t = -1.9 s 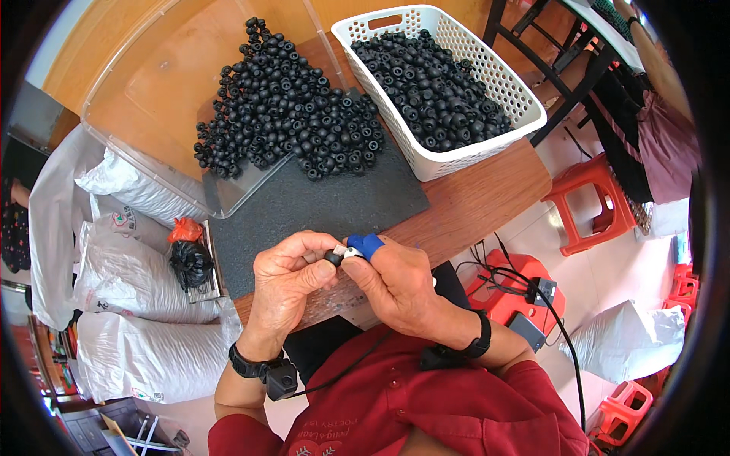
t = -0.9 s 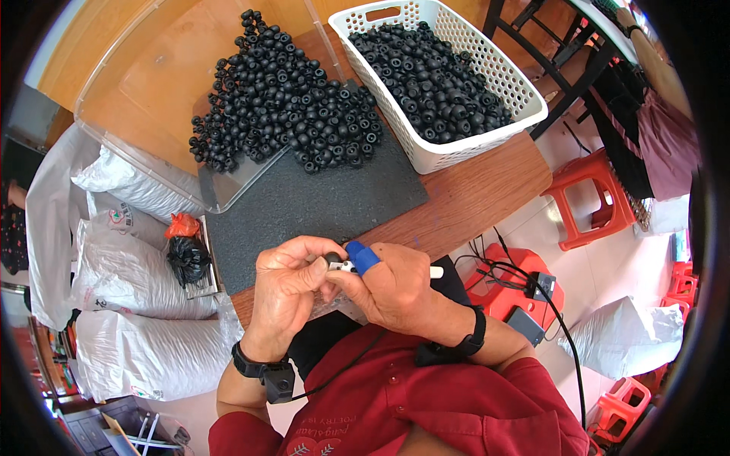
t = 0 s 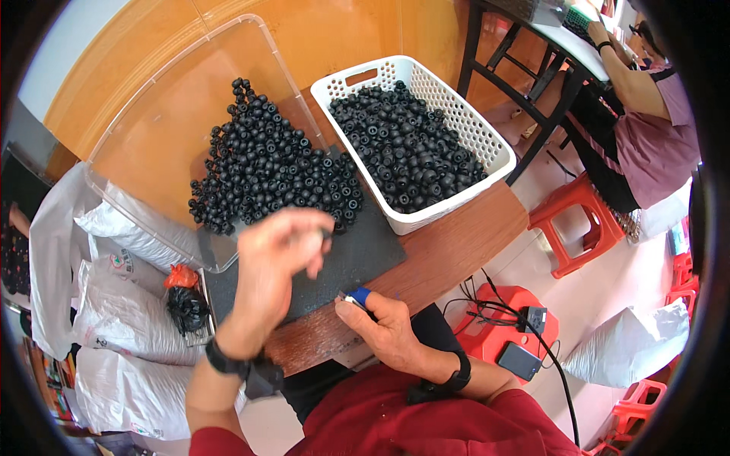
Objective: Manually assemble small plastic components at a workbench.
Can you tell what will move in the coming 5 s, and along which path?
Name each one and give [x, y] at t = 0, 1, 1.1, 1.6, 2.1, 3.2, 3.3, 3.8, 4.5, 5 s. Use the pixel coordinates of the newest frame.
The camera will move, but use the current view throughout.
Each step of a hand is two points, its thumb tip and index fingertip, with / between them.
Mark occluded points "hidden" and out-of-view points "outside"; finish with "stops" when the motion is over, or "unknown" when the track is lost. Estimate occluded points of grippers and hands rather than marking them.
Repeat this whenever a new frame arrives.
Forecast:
white utility knife: [352, 301] [349, 299] [350, 299] [349, 303] [342, 292] [336, 313] [335, 315] [350, 306] [356, 308] [346, 314]
small round black plastic part: hidden hidden hidden hidden [302, 290] [318, 317] [318, 320] [316, 314] hidden hidden
left hand: [321, 234]/[328, 226] [280, 224]/[275, 216] [280, 229]/[277, 218] [307, 242]/[297, 234] [304, 294]/[302, 276] [316, 324]/[319, 302] [315, 325]/[319, 305] [313, 319]/[324, 302] [320, 82]/[317, 77] [293, 229]/[276, 228]
right hand: [342, 307]/[348, 312] [341, 308]/[345, 311] [342, 309]/[340, 307] [339, 311]/[343, 313] [338, 302]/[345, 304] [324, 326]/[347, 320] [324, 328]/[349, 323] [341, 317]/[349, 310] [346, 318]/[359, 317] [337, 323]/[349, 319]

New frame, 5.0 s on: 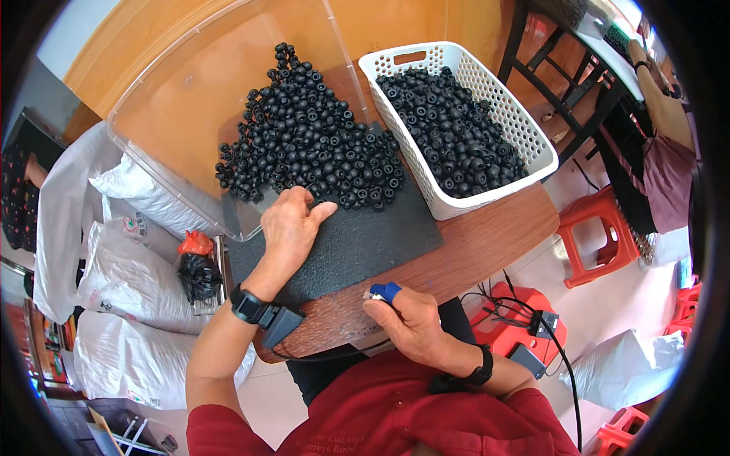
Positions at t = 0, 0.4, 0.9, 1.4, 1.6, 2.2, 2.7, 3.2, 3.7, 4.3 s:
white utility knife: [376, 298] [382, 296] [374, 282] [367, 282] [366, 281] [364, 289] [371, 285] [365, 291] stops
small round black plastic part: hidden hidden [325, 264] [342, 284] [346, 288] [348, 290] stops
left hand: [327, 205]/[308, 202] [315, 213]/[311, 206] [321, 264]/[329, 251] [338, 289]/[347, 272] [341, 292]/[350, 275] [340, 295]/[351, 278] [342, 296]/[352, 279] stops
right hand: [366, 307]/[379, 303] [371, 306]/[382, 301] [370, 294]/[381, 296] [360, 292]/[375, 297] [360, 293]/[376, 298] [354, 302]/[375, 303] [361, 297]/[375, 292] stops

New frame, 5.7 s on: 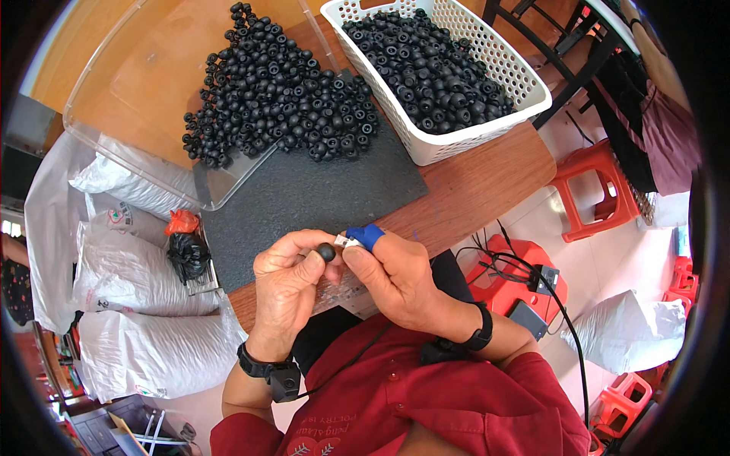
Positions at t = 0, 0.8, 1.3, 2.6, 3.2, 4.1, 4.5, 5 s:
white utility knife: [351, 243] [358, 243] [359, 241] [347, 259] [364, 243] [371, 245] [371, 245] [353, 224]
small round black plastic part: hidden hidden hidden hidden hidden hidden [281, 160] [324, 234]
left hand: [319, 258]/[330, 239] [320, 260]/[331, 240] [323, 261]/[338, 244] [319, 250]/[336, 242] [324, 244]/[330, 231] [292, 159]/[285, 142] [292, 166]/[284, 152] [329, 246]/[328, 222]
right hand: [349, 253]/[357, 261] [344, 255]/[353, 262] [347, 255]/[362, 262] [335, 269]/[360, 265] [350, 253]/[356, 261] [358, 255]/[364, 257] [359, 255]/[363, 256] [337, 237]/[344, 244]

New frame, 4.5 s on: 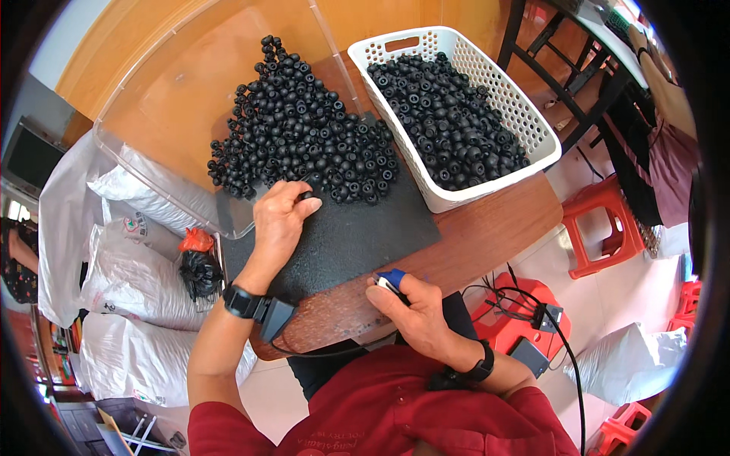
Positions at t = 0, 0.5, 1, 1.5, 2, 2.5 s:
white utility knife: [386, 284] [371, 265] [385, 273] [377, 276] [364, 278] [362, 272]
small round black plastic part: [305, 196] [343, 273] [356, 274] [339, 285] stops
left hand: [315, 203]/[308, 189] [347, 283]/[348, 262] [363, 288]/[358, 259] [332, 290]/[342, 270] [329, 291]/[340, 273] [337, 294]/[345, 275]
right hand: [374, 293]/[377, 294] [355, 276]/[362, 283] [362, 283]/[366, 288] [375, 286]/[374, 285] [362, 287]/[378, 298] [349, 285]/[358, 295]

